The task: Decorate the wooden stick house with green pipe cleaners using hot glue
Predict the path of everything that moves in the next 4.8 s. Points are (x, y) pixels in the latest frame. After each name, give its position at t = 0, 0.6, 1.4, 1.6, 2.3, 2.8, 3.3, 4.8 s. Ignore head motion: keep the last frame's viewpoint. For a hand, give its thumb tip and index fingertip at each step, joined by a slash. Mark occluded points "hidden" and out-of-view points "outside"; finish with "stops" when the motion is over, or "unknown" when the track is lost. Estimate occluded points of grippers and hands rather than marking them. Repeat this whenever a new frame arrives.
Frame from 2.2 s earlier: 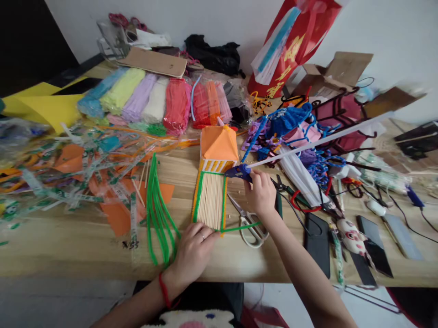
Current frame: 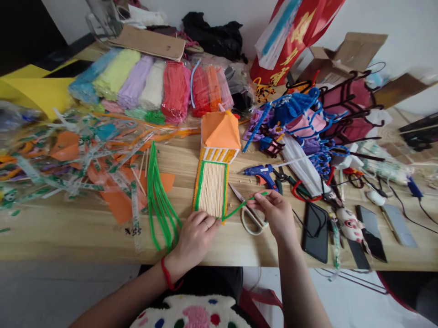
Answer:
green pipe cleaner: (234, 211) (223, 198) (224, 197) (224, 196) (224, 195) (223, 195) (224, 192) (225, 174)
right hand: (256, 194)/(258, 195) (224, 174)/(225, 177) (223, 175)/(224, 176) (223, 175)/(224, 176) (224, 174)/(224, 174) (227, 172)/(224, 174) (226, 208)/(219, 205) (227, 194)/(224, 180)

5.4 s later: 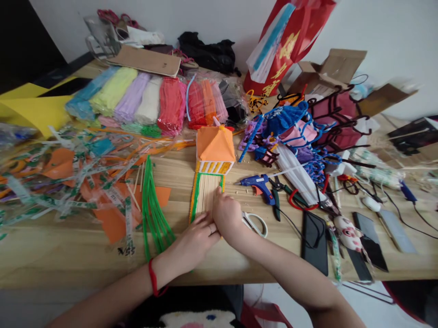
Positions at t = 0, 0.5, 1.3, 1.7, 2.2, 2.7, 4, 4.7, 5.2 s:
blue hot glue gun: (259, 182) (259, 182) (258, 181) (261, 181) (265, 179) (250, 185) (241, 180) (241, 185) (254, 192)
green pipe cleaner: (222, 185) (220, 208) stops
left hand: (215, 239)/(223, 238) (216, 240)/(226, 237) (222, 220)/(225, 207) (218, 192)/(220, 191) (218, 184)/(219, 186) (212, 185)/(211, 189) (211, 185)/(211, 187) (212, 185)/(212, 186) (217, 191)/(221, 182)
right hand: (223, 201)/(220, 189) (224, 195)/(220, 194) (258, 191)/(268, 187) (257, 187)/(265, 185) (261, 186)/(268, 185) (248, 195)/(256, 189) (246, 189)/(246, 188) (249, 195)/(247, 195) (255, 203)/(261, 199)

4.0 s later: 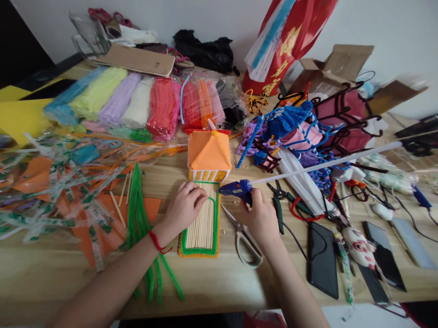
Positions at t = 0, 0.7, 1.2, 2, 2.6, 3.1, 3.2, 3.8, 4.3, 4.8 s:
blue hot glue gun: (239, 190) (239, 197) (253, 205) (268, 198) (259, 190) stops
green pipe cleaner: (216, 224) (216, 225) (215, 226) (216, 226) (215, 227) (216, 228) (216, 228) (217, 215) stops
left hand: (206, 196)/(206, 198) (207, 196)/(207, 197) (213, 204)/(216, 192) (215, 213)/(218, 211) (217, 216)/(221, 214) (217, 219)/(223, 214) (218, 219)/(221, 212) (221, 226)/(221, 218) stops
right hand: (244, 200)/(245, 199) (248, 208)/(246, 207) (254, 218)/(261, 213) (262, 210)/(272, 212) (254, 200)/(261, 200) (253, 201)/(264, 194) (257, 200)/(266, 195) (219, 206)/(216, 202) (218, 203)/(214, 197) (217, 202)/(214, 195)

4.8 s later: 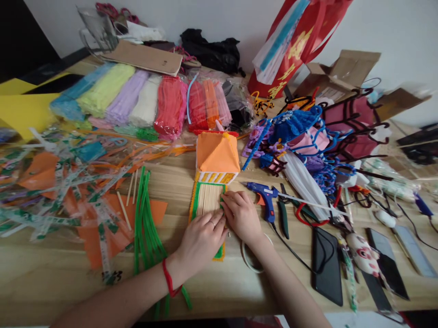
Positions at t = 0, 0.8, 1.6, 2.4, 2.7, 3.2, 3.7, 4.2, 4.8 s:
green pipe cleaner: (223, 217) (223, 217) (223, 217) (223, 216) (222, 216) (223, 207) (222, 228) stops
left hand: (227, 228)/(226, 219) (224, 227)/(227, 216) (225, 225)/(227, 211) (226, 227)/(227, 215) (227, 226)/(227, 218) (222, 226)/(225, 217) (154, 194)/(130, 202) (171, 179)/(160, 190) (193, 191)/(199, 190)
right hand: (223, 204)/(220, 197) (227, 202)/(219, 198) (226, 199)/(219, 199) (226, 199)/(219, 202) (225, 199)/(219, 203) (225, 200)/(220, 203) (229, 200)/(223, 202) (262, 197)/(272, 201) (263, 200)/(275, 197)

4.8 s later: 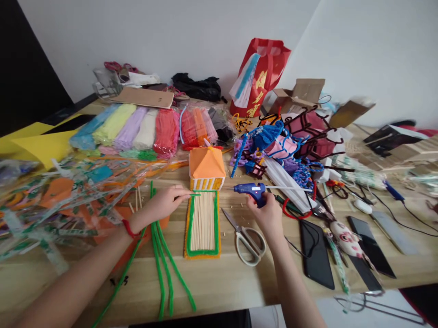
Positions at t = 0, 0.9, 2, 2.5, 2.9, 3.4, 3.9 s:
blue hot glue gun: (253, 190) (236, 191) (230, 190) (221, 190) (215, 190) (214, 190) (215, 197)
green pipe cleaner: (138, 246) (141, 237) stops
left hand: (189, 196)/(194, 196) (181, 195)/(190, 189) (180, 195)/(189, 190) (181, 193)/(185, 191) stops
right hand: (249, 198)/(259, 195) (239, 199)/(241, 192) (235, 198)/(233, 186) (226, 199)/(225, 187) (222, 199)/(220, 188) (221, 200)/(219, 188) (221, 205)/(220, 194)

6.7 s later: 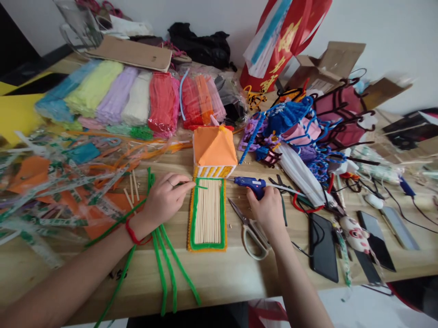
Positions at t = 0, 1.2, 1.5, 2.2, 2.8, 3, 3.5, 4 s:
green pipe cleaner: (136, 244) (256, 211) (274, 193) (218, 249) (270, 164) (252, 152) (235, 153) (234, 161)
left hand: (188, 187)/(195, 186) (190, 180)/(193, 180) (199, 197)/(192, 200) (217, 196)/(220, 184) (216, 188)/(217, 189) (211, 188)/(211, 188) (219, 199)/(225, 196) (222, 199)/(224, 189)
right hand: (249, 189)/(259, 191) (263, 211)/(251, 202) (272, 197)/(268, 190) (209, 222)/(211, 220) (256, 170)/(250, 181) (246, 159)/(248, 172) (234, 159)/(235, 169) (233, 166)/(236, 175)

